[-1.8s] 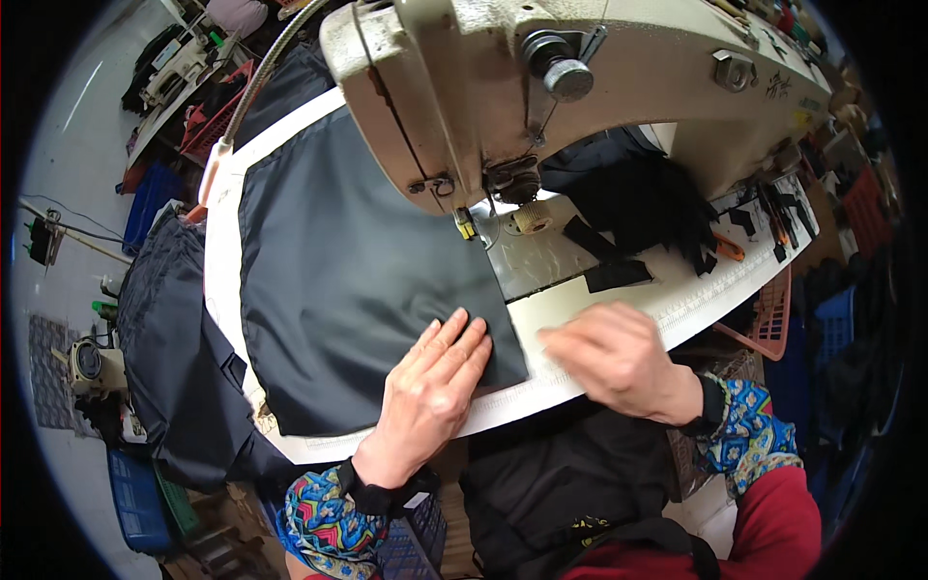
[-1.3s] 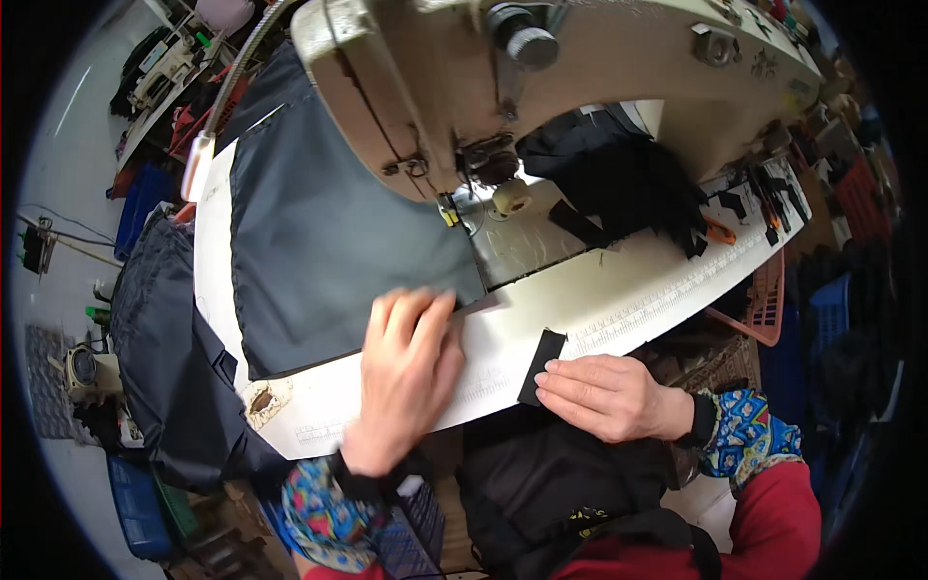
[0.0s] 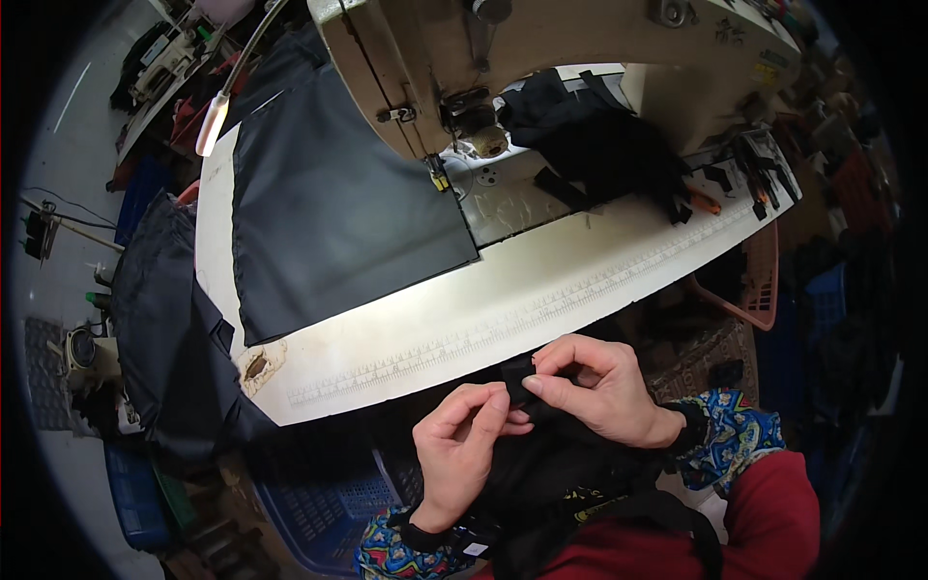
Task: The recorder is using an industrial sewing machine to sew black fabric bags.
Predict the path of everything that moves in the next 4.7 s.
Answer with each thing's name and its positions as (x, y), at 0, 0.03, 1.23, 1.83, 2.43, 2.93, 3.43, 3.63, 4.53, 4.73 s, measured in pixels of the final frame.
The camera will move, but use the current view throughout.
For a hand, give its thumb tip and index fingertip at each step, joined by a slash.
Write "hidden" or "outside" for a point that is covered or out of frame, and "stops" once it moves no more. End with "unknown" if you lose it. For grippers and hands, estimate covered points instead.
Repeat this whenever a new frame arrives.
black fabric bag: (341, 210) (341, 210) (328, 191) (328, 183) (305, 161) (298, 148) (286, 101) stops
short black webbing strip: (519, 383) (518, 383) (455, 231) hidden hidden hidden hidden hidden hidden hidden
left hand: (504, 400)/(509, 386) (504, 399)/(507, 386) (438, 268)/(440, 241) (438, 269)/(453, 246) (419, 212)/(433, 187) (417, 213)/(428, 180) (275, 221)/(284, 194) (207, 324)/(190, 317) (190, 326)/(193, 324) (113, 352)/(125, 345)
right hand: (530, 387)/(532, 378) (529, 386)/(531, 377) (500, 261)/(484, 243) (541, 253)/(513, 236) (740, 192)/(730, 156) (727, 205)/(716, 179) (700, 241)/(685, 217) (679, 228)/(666, 212) (523, 389)/(483, 347) (518, 354)/(468, 342)

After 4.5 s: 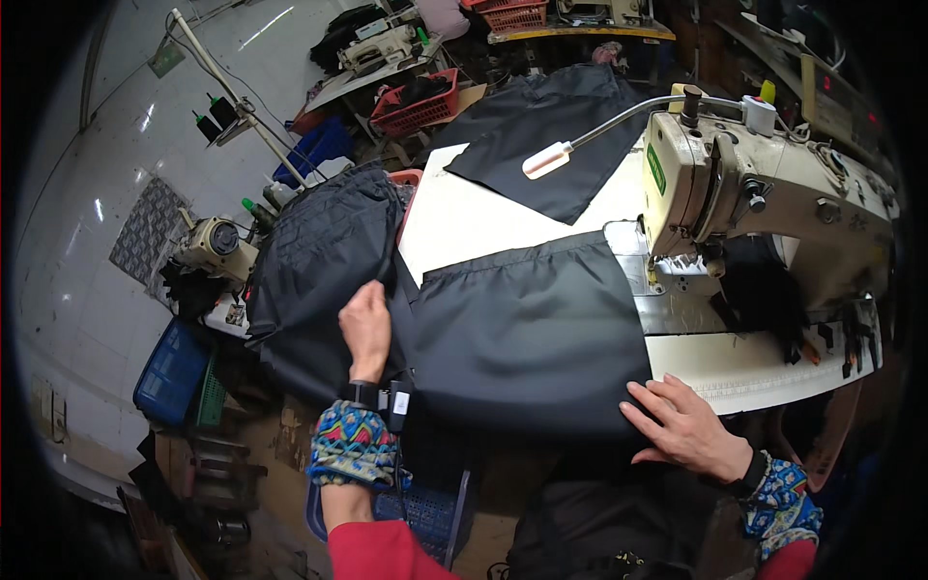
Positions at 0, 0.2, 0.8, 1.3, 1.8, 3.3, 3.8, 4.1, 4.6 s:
black hemmed fabric panel: (525, 333) (525, 333) (593, 333) (635, 371) hidden hidden hidden hidden hidden
black hemmed fabric bag panel: (331, 268) (346, 265) (465, 318) (531, 337) (550, 361) (575, 338) (564, 335) (570, 317) (558, 321)
left hand: (377, 284)/(375, 283) (300, 260)/(311, 263) (429, 371)/(413, 338) (580, 357)/(583, 321) (588, 309)/(588, 298) (629, 291)/(627, 281) (620, 274)/(624, 248) (635, 335)/(651, 308) (625, 340)/(640, 304)
right hand: (638, 454)/(630, 408) (646, 426)/(620, 400) (638, 430)/(611, 400) (604, 465)/(613, 433) (629, 438)/(623, 421) (668, 342)/(655, 321) (735, 329)/(718, 305) (848, 337)/(852, 305) (775, 386)/(766, 371)

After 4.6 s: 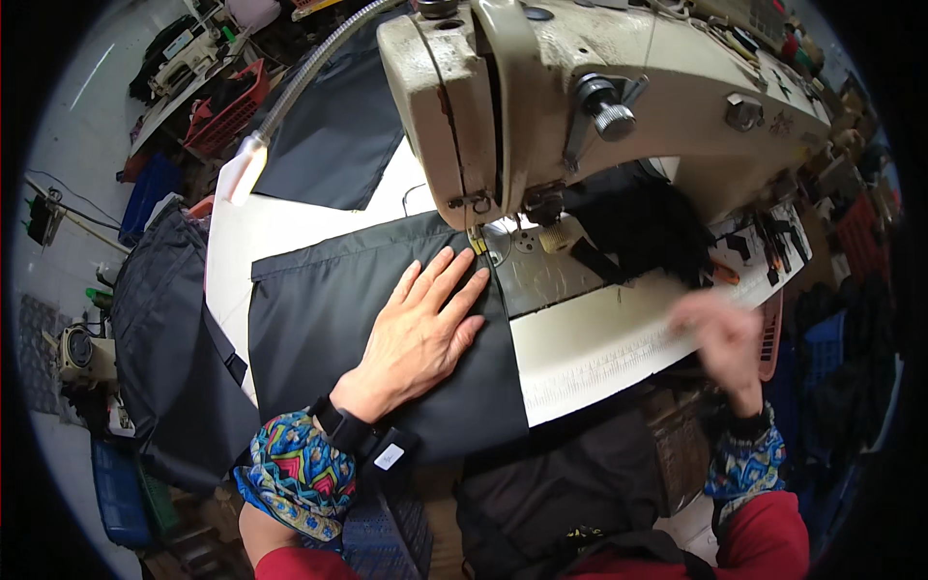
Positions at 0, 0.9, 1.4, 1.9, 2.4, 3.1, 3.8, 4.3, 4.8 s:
black hemmed fabric bag panel: (380, 333) (417, 402) (407, 393) (395, 335) (384, 302) (372, 254) (372, 245) stops
short black webbing strip: (594, 261) (594, 261) (594, 261) (594, 261) (594, 261) (586, 252) (534, 403) (535, 454) (549, 462)
left hand: (478, 324)/(484, 275) (508, 553)/(521, 542) (527, 456)/(528, 420) (508, 381)/(510, 349) (492, 351)/(487, 313) (470, 342)/(485, 322) (494, 455)/(504, 443) (514, 451)/(520, 436) (518, 457)/(529, 443)
right hand: (694, 324)/(677, 312) (523, 518)/(568, 522) (566, 537)/(550, 530) (560, 494)/(549, 483) (550, 434)/(537, 418) (594, 288)/(588, 256) (545, 438)/(532, 415) (553, 484)/(540, 486) (552, 462)/(561, 450)

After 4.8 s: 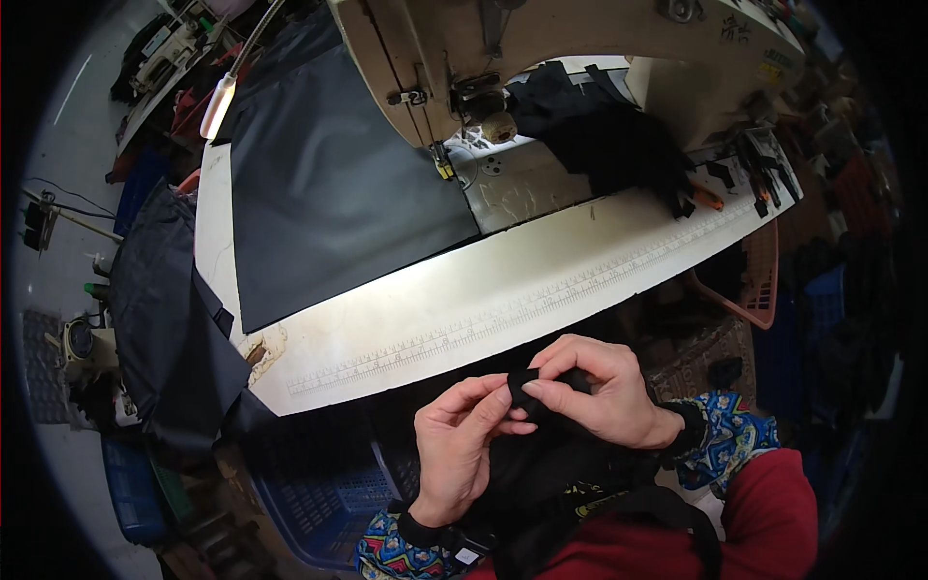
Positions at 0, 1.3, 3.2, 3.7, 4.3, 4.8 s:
black hemmed fabric bag panel: (341, 196) (318, 187) (306, 165) (172, 218) (302, 331) (349, 334)
short black webbing strip: (525, 391) (455, 212) hidden hidden hidden hidden
left hand: (495, 391)/(505, 376) (445, 246)/(451, 227) (420, 179)/(424, 143) (202, 359)/(193, 359) (197, 480)/(166, 444) (419, 241)/(416, 224)
right hand: (530, 394)/(538, 380) (498, 231)/(487, 216) (742, 197)/(728, 165) (450, 374)/(413, 364) (413, 396)/(391, 354) (493, 393)/(460, 366)

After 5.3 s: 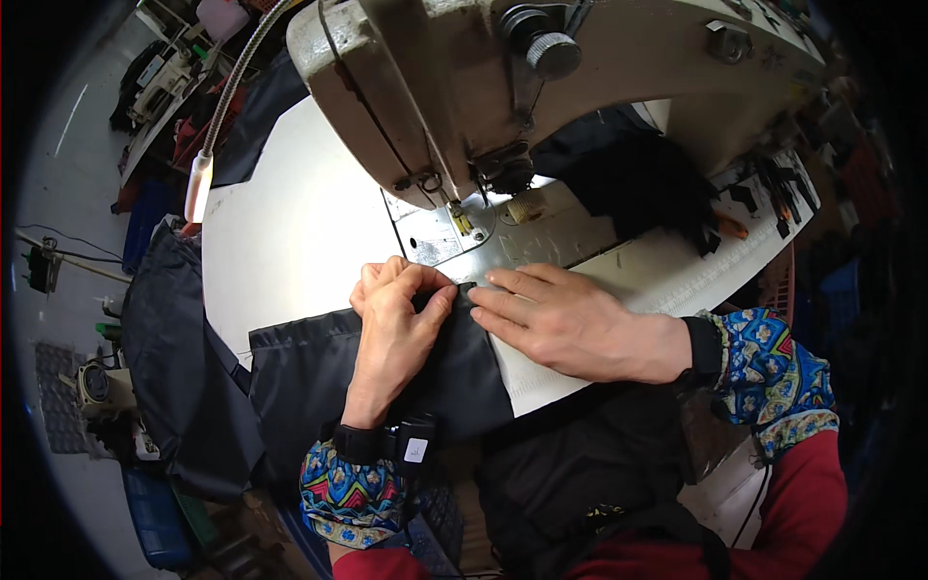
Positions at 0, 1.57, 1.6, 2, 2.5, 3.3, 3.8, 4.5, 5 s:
black hemmed fabric bag panel: (380, 380) (372, 337) (371, 338) (397, 369) (410, 399) (375, 328) (367, 292) (343, 239) (345, 246)
left hand: (450, 297)/(444, 292) (470, 305)/(478, 262) (465, 302)/(473, 259) (535, 512)/(540, 487) (551, 534)/(550, 504) (501, 337)/(492, 297) (501, 414)/(506, 357) (425, 318)/(454, 282) (523, 395)/(540, 359)
right hand: (511, 328)/(489, 306) (746, 228)/(730, 208) (733, 242)/(712, 227) (528, 472)/(517, 470) (585, 501)/(567, 495) (570, 430)/(553, 424) (548, 361)/(525, 351) (585, 266)/(594, 237) (600, 357)/(609, 291)

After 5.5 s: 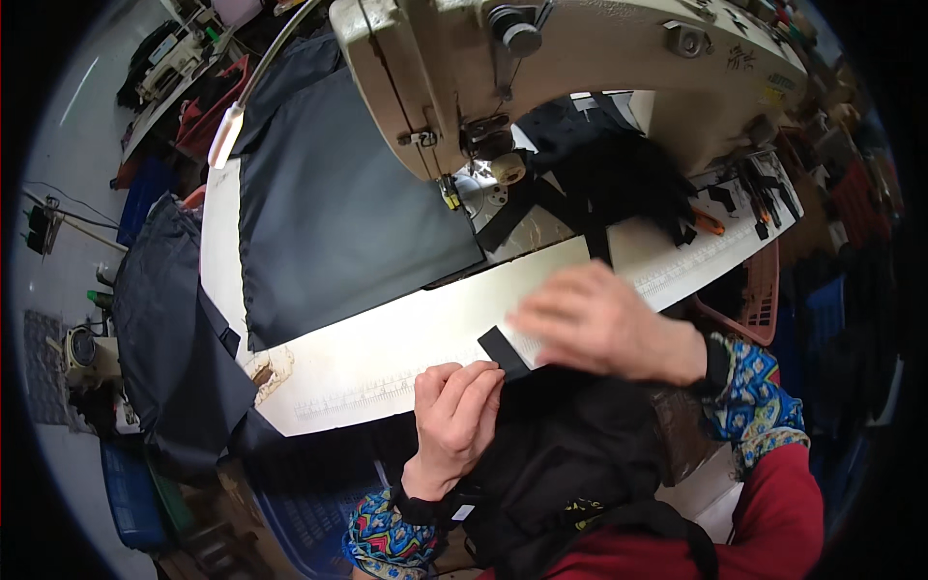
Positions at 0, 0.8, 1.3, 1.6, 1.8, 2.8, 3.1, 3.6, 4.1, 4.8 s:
black hemmed fabric bag panel: (341, 217) (341, 217) (341, 217) (341, 217) (341, 217) (330, 215) (327, 214) (336, 216) (319, 190) (314, 166)
short black webbing strip: (503, 354) (517, 391) (484, 379) (489, 371) (493, 367) (467, 237) (460, 239) hidden hidden hidden
left hand: (493, 386)/(501, 373) (492, 391)/(505, 388) (463, 371)/(466, 362) (470, 373)/(476, 363) (476, 382)/(485, 368) (438, 281)/(438, 265) (448, 270)/(456, 252) (450, 283)/(461, 262) (430, 235)/(443, 216) (435, 234)/(443, 203)
right hand: (544, 339)/(529, 300) (528, 378)/(514, 379) (539, 261)/(510, 229) (526, 388)/(512, 378) (516, 374)/(512, 356) (489, 232)/(485, 233) (507, 266)/(490, 248) (508, 251)/(493, 237) (765, 185)/(762, 151) (718, 235)/(705, 212)

